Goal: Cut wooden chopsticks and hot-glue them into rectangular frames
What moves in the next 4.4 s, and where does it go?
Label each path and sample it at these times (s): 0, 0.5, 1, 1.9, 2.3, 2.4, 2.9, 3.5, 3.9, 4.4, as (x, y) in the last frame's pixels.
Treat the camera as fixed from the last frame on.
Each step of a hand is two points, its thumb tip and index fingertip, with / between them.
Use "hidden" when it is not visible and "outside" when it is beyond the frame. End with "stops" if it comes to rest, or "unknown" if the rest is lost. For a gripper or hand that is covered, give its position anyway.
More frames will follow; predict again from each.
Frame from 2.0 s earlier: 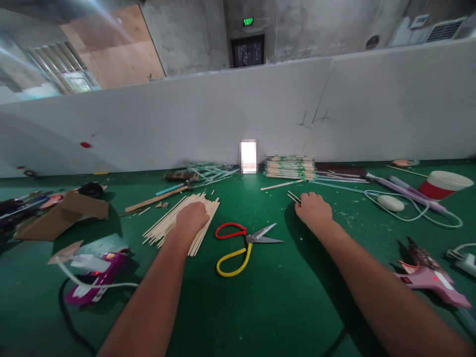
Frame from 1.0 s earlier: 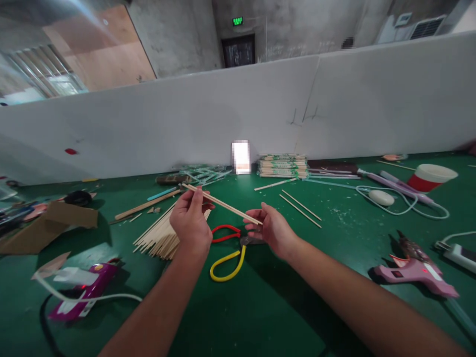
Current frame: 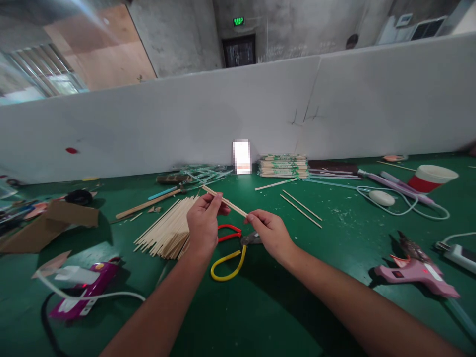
wooden chopstick: (229, 203) (232, 201) (233, 205) (235, 208) (235, 208) (237, 210) (246, 218) (249, 223) stops
wooden chopstick: (228, 205) (232, 202) (232, 206) (234, 209) (235, 209) (236, 211) (245, 219) (249, 224) stops
pair of shortened wooden chopsticks: (301, 208) (301, 208) (301, 208) (301, 208) (301, 208) (301, 208) (300, 208) (296, 210) (258, 214) (252, 228)
left hand: (222, 194)/(222, 197) (243, 207)/(245, 208) (230, 202)/(234, 201) (232, 202)/(234, 204) (232, 202)/(234, 206) (231, 203)/(234, 205) (241, 210)/(243, 213) (248, 216)/(249, 219) (244, 214)/(245, 216) (245, 222)/(248, 225)
right hand: (249, 216)/(245, 224) (249, 214)/(248, 221) (248, 217)/(247, 225) (248, 218)/(247, 226) (253, 211)/(252, 218) (267, 198)/(270, 198) (300, 214)/(301, 212) (294, 215)/(293, 213) (251, 219)/(247, 226) (245, 237)/(247, 245)

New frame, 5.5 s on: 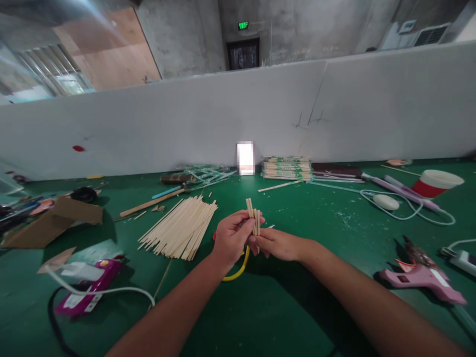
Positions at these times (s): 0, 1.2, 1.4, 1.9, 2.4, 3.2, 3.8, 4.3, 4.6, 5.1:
wooden chopstick: (253, 221) (252, 219) (252, 219) (254, 220) (254, 220) (254, 219) (244, 217) (244, 222) (251, 225) (256, 228)
pair of shortened wooden chopsticks: (257, 226) (257, 224) (257, 224) (258, 224) (258, 226) (258, 225) (262, 219) (303, 200) (301, 215) (301, 215)
left hand: (256, 219)/(261, 216) (255, 218)/(253, 216) (254, 218)/(253, 216) (256, 218)/(255, 217) (256, 218)/(256, 217) (258, 219)/(257, 217) (241, 207)/(239, 206) (241, 209)/(240, 208) (246, 212)/(246, 210) (253, 215)/(252, 214)
right hand: (249, 238)/(254, 253) (249, 237)/(255, 251) (249, 237)/(254, 251) (249, 238)/(254, 251) (249, 238)/(255, 252) (249, 238)/(254, 250) (250, 226)/(248, 241) (307, 209)/(308, 214) (263, 209)/(265, 210) (252, 215)/(253, 218)

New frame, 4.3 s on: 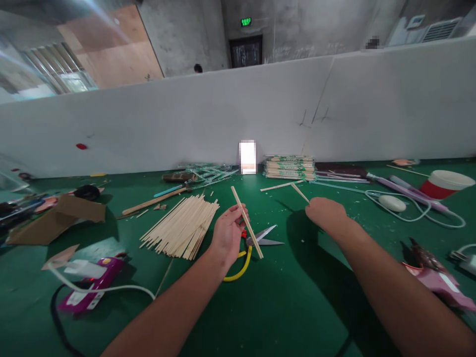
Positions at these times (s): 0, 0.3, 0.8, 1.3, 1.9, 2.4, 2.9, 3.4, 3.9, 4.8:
scissors with red and yellow handles: (248, 244) (248, 244) (248, 244) (248, 244) (248, 242) (237, 220) (241, 226) stops
wooden chopstick: (248, 222) (255, 225) (260, 228) (254, 217) (272, 214) (283, 203) (267, 204) (261, 210) stops
wooden chopstick: (246, 223) (253, 226) (258, 229) (252, 218) (271, 214) (282, 204) (266, 206) (261, 211) (260, 213) (295, 228)
pair of shortened wooden chopsticks: (307, 200) (306, 215) stops
left hand: (244, 208)/(243, 207) (250, 211)/(249, 210) (256, 214)/(255, 214) (254, 216)/(253, 215) (236, 252)/(239, 238) (230, 234)/(232, 225) (234, 242)/(240, 219) (235, 244)/(241, 221) (236, 240)/(241, 236) (236, 238)/(240, 234)
right hand: (311, 209)/(312, 215) (267, 209)/(268, 210) (256, 215)/(256, 218) (253, 221)/(247, 227) (268, 204)/(264, 212) (281, 192)/(275, 201) (268, 207)/(265, 217) (265, 214)/(262, 224) (264, 215)/(260, 224) (267, 207)/(263, 208)

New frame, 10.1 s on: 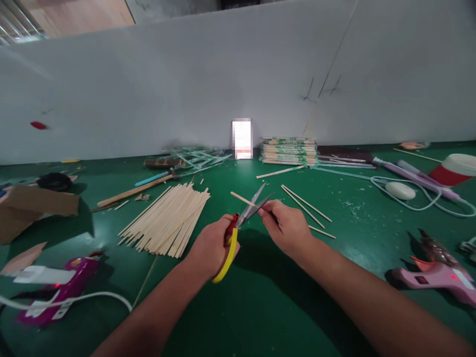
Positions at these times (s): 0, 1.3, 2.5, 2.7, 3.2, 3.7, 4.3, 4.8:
scissors with red and yellow handles: (237, 225) (237, 227) (239, 225) (239, 237) (245, 251) stops
wooden chopstick: (260, 207) (260, 208) (299, 169) (284, 180) (254, 223) (254, 222) (285, 204) (304, 214)
wooden chopstick: (310, 227) (310, 227) (310, 227) (310, 227) (310, 227) (310, 227) (310, 227) (288, 219)
left hand: (233, 241)/(237, 233) (232, 242)/(234, 237) (231, 239)/(230, 227) (228, 245)/(235, 231) (239, 224)/(240, 214) (242, 225)/(236, 233) (222, 199)/(222, 204) (225, 182)/(224, 180)
right hand: (261, 210)/(258, 211) (261, 211)/(259, 211) (296, 173)/(296, 177) (284, 184)/(283, 186) (252, 225)/(254, 225) (250, 224)/(253, 229) (278, 211)/(283, 212) (287, 220)/(284, 217)

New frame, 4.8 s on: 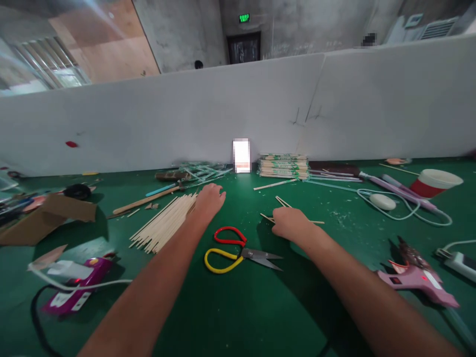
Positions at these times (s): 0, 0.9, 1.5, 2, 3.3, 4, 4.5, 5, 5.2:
scissors with red and yellow handles: (239, 253) (239, 253) (239, 253) (239, 253) (239, 253) (239, 253) (243, 258) (211, 229) (219, 227)
wooden chopstick: (294, 221) (266, 210) (268, 209) (261, 211) (261, 213) (261, 215) (260, 215) (255, 215) (253, 214)
wooden chopstick: (275, 222) (262, 207) (266, 205) (259, 205) (258, 206) (259, 207) (260, 207) (255, 207) (254, 207)
left hand: (225, 192)/(225, 191) (264, 198)/(281, 186) (271, 205)/(276, 193) (263, 207)/(265, 214) (263, 202)/(259, 211) (255, 209)/(257, 201) (228, 259)/(235, 247) (202, 248)/(199, 231) (211, 245)/(207, 228)
right hand: (279, 226)/(277, 224) (259, 209)/(262, 217) (261, 213)/(265, 223) (256, 218)/(253, 226) (254, 223)/(261, 230) (257, 228)/(259, 232) (256, 226)/(259, 233) (254, 226)/(256, 231) (253, 225)/(255, 230)

